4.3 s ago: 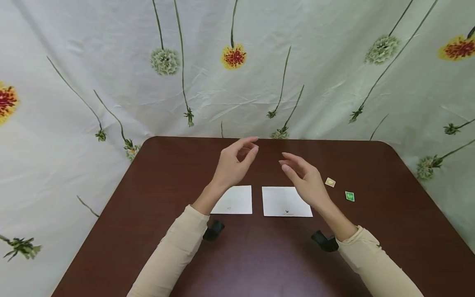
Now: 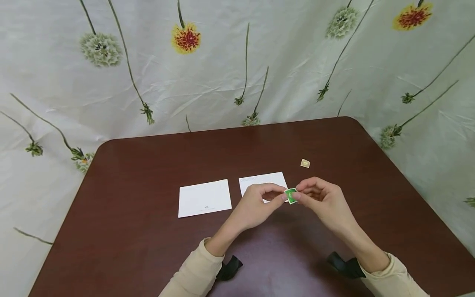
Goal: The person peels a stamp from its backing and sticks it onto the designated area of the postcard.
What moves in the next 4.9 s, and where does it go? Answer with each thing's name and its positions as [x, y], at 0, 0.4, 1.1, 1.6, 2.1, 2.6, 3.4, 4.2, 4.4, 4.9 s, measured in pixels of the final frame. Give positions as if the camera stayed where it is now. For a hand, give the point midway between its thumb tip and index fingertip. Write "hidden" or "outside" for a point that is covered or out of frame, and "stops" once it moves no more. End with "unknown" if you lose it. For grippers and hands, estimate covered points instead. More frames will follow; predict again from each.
green postage stamp: [292, 196] [280, 185] [262, 172] [254, 167] [248, 166] [251, 168] stops
left hand: [279, 194] [268, 186] [251, 175] [243, 171] [240, 170] [239, 165] [241, 169] stops
right hand: [286, 193] [273, 178] [257, 170] [246, 170] [240, 170] [242, 170] stops

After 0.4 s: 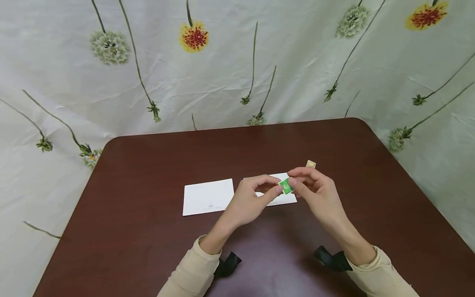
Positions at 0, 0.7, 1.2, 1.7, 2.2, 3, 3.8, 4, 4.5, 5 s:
green postage stamp: [286, 186] [268, 173] [260, 168] [254, 166] [257, 169] [257, 171] [258, 171] [258, 171] [259, 168] [256, 165]
left hand: [274, 187] [257, 175] [249, 171] [246, 170] [246, 165] [247, 169] stops
right hand: [279, 179] [263, 170] [252, 171] [246, 170] [249, 170] [254, 167] [253, 167] stops

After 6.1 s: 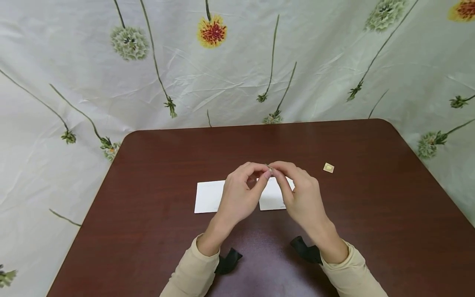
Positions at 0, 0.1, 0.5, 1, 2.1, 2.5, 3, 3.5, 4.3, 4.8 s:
green postage stamp: [270, 170] [270, 168] [272, 168] [275, 168] [292, 157] [286, 161] [283, 163] stops
white stamp backing paper: hidden [271, 172] [273, 173] [274, 174] [263, 164] [229, 151] [200, 152] [179, 170] [173, 176] [173, 176]
left hand: [260, 173] [260, 173] [261, 174] [262, 174] [249, 170] [218, 158] [190, 158] [168, 172] [149, 159] [177, 148]
right hand: [263, 170] [263, 169] [265, 167] [267, 166] [285, 156] [280, 159] [278, 160] stops

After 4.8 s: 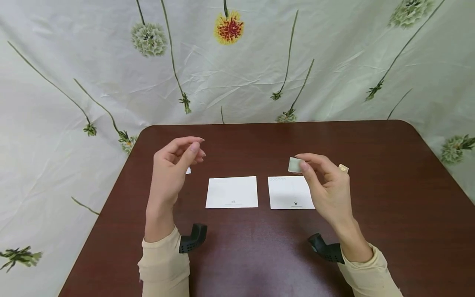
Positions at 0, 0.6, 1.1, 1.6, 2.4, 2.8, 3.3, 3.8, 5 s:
green postage stamp: [295, 165] [289, 171] [284, 172] [278, 168] [275, 179] [274, 182] [275, 182] [268, 180] [251, 181]
left hand: [192, 144] [264, 179] [268, 177] [263, 170] [262, 175] [266, 176] [263, 170] [248, 174] [223, 200]
right hand: [290, 161] [282, 167] [276, 171] [267, 176] [265, 174] [266, 177] [267, 183] [259, 181] [242, 178]

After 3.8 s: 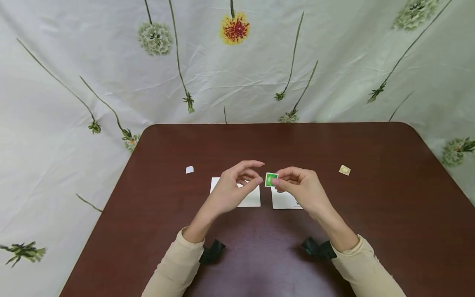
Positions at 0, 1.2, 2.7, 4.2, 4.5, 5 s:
green postage stamp: [272, 180] [254, 180] stops
left hand: [253, 173] [226, 199] unknown
right hand: [263, 181] [245, 178] [243, 171] unknown

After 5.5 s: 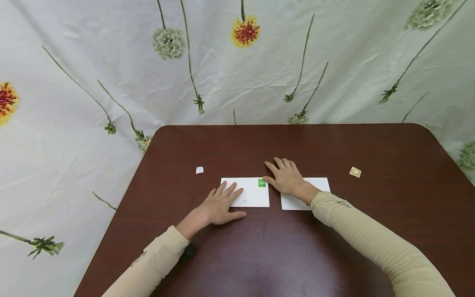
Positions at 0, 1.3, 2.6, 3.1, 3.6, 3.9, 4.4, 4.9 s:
yellow postage stamp: [355, 172] [355, 172] [355, 172] [357, 174] [357, 176] [358, 176] [352, 168] [322, 170]
left hand: [235, 200] [297, 171] [318, 179] [317, 180] [317, 181] [317, 182] [316, 181] [304, 170]
right hand: [255, 169] [371, 135] [356, 163] [348, 172] [350, 174] [351, 173] [344, 164] [312, 163]

